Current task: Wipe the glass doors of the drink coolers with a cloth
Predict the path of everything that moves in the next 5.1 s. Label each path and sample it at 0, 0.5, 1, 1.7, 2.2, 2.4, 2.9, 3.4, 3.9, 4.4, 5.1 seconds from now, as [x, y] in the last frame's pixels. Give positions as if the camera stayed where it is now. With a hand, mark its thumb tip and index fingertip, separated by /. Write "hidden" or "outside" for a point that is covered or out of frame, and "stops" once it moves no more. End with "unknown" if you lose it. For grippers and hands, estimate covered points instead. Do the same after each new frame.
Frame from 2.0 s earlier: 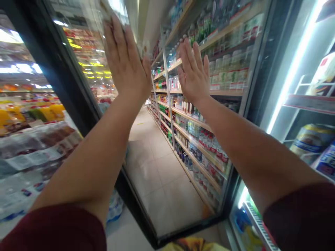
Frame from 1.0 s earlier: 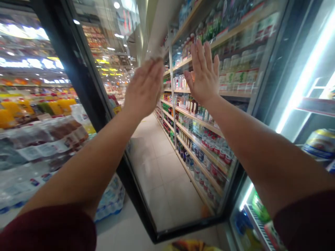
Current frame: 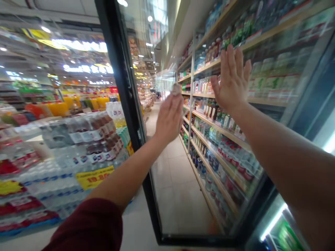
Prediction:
crumpled beige cleaning cloth: [176, 91] [183, 90] [151, 55] [181, 64] [201, 84] [163, 53] [207, 76] [205, 60] [179, 42] [185, 59] [166, 45]
black-framed glass cooler door: [199, 122] [201, 126] [192, 115] [193, 114] [197, 112] [196, 111] [204, 119] [203, 114] [204, 114] [205, 119] [206, 113]
left hand: [177, 112]/[182, 94] [177, 105]/[184, 87] [169, 89]/[168, 63] [188, 91]/[191, 70] [192, 96]/[202, 78] [182, 87]/[186, 63] [196, 90]/[204, 72] [200, 89]/[209, 74] [194, 79]/[202, 57] [192, 86]/[196, 70] [179, 82]/[183, 60]
right hand: [211, 77]/[222, 52] [211, 78]/[219, 52] [213, 76]/[217, 53] [234, 64]/[242, 38] [233, 66]/[240, 41] [234, 67]/[241, 42] [232, 69]/[244, 42] [233, 68]/[244, 40] [233, 66]/[243, 41] [233, 71]/[243, 44] [238, 66]/[243, 41]

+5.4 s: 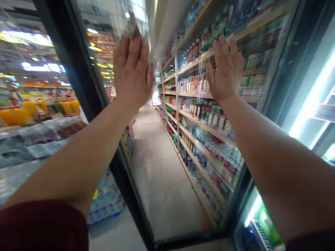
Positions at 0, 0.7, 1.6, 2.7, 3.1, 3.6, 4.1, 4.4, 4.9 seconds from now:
crumpled beige cleaning cloth: [134, 31] [144, 21] [153, 61] [148, 77] [143, 77] [146, 84] [160, 91] [148, 81] [159, 88]
left hand: [159, 76]/[161, 54] [167, 71]/[166, 42] [162, 94]/[166, 72] [168, 112]/[173, 93] [165, 111]/[166, 91] [157, 111]/[159, 93] [158, 110]/[161, 93] [154, 106]/[152, 87] [158, 110]/[158, 92]
right hand: [210, 65]/[213, 41] [209, 65]/[214, 42] [217, 71]/[214, 47] [212, 73]/[214, 45] [215, 74]/[215, 49] [215, 73]/[215, 51] [214, 73]/[215, 52] [214, 72]/[216, 51] [216, 71]/[217, 50]

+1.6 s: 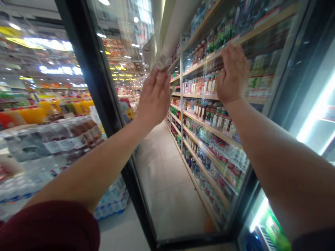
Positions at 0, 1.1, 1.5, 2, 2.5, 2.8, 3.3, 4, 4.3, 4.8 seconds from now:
crumpled beige cleaning cloth: [161, 64] [156, 79] [151, 79] [153, 86] [166, 92] [155, 82] [165, 89] [145, 75] [126, 65] [195, 103]
left hand: [169, 95]/[172, 74] [173, 113]/[179, 94] [170, 111]/[172, 92] [163, 111]/[165, 94] [163, 110]/[167, 94] [160, 107]/[159, 88] [164, 110]/[164, 93] [151, 99]/[151, 79] [147, 94]/[146, 72] [182, 115]/[193, 104]

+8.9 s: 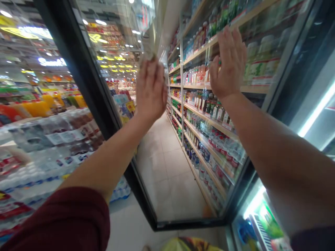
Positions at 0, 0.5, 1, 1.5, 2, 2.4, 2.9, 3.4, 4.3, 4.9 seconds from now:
crumpled beige cleaning cloth: [150, 54] [190, 34] [219, 31] [233, 34] [213, 15] [206, 15] [177, 15] [218, 6] [210, 100] [220, 91]
left hand: [166, 88]/[166, 66] [204, 69]/[201, 50] [155, 67]/[148, 40] [154, 73]/[147, 39] [156, 72]/[148, 43] [156, 73]/[150, 43] [157, 72]/[150, 41] [156, 72]/[150, 41] [161, 73]/[148, 42] [159, 74]/[146, 43]
right hand: [216, 60]/[215, 33] [199, 80]/[200, 44] [211, 70]/[208, 42] [219, 52]/[224, 12] [199, 55]/[205, 25] [197, 57]/[200, 28] [182, 52]/[178, 24] [197, 48]/[205, 20] [209, 117]/[206, 102] [205, 116]/[204, 97]

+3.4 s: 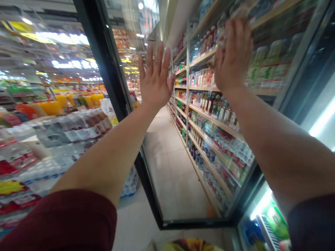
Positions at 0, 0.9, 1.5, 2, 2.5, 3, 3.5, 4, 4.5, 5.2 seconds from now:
crumpled beige cleaning cloth: [236, 17] [221, 101] [232, 92] [199, 88] [200, 55] [205, 40] [182, 40] [194, 33] [227, 38] [259, 57]
right hand: [213, 53]/[221, 28] [220, 117]/[217, 102] [217, 115]/[216, 97] [198, 111]/[191, 95] [196, 87]/[192, 68] [203, 52]/[207, 24] [191, 47]/[181, 14] [199, 41]/[195, 8] [225, 52]/[235, 25] [242, 74]/[252, 51]

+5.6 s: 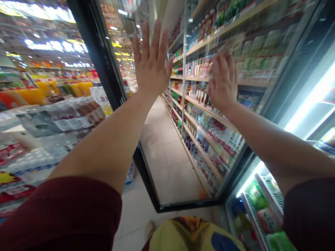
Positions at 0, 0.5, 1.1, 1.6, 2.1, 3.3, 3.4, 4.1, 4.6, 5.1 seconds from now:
crumpled beige cleaning cloth: [222, 56] [196, 54] [215, 18] [151, 17] [187, 23] [252, 68] [246, 70] [188, 93] [189, 73] [167, 41]
left hand: [172, 62]/[167, 30] [174, 63]/[171, 32] [165, 81]/[155, 56] [166, 80]/[154, 57] [165, 80]/[153, 59] [165, 80]/[153, 59] stops
right hand: [213, 82]/[210, 58] [195, 82]/[189, 61] [213, 38]/[221, 5] [160, 53]/[146, 31] [178, 61]/[173, 37] [241, 85]/[251, 66] [234, 93]/[238, 74] [194, 110]/[184, 99] [183, 104]/[175, 88] [173, 69]/[163, 47]

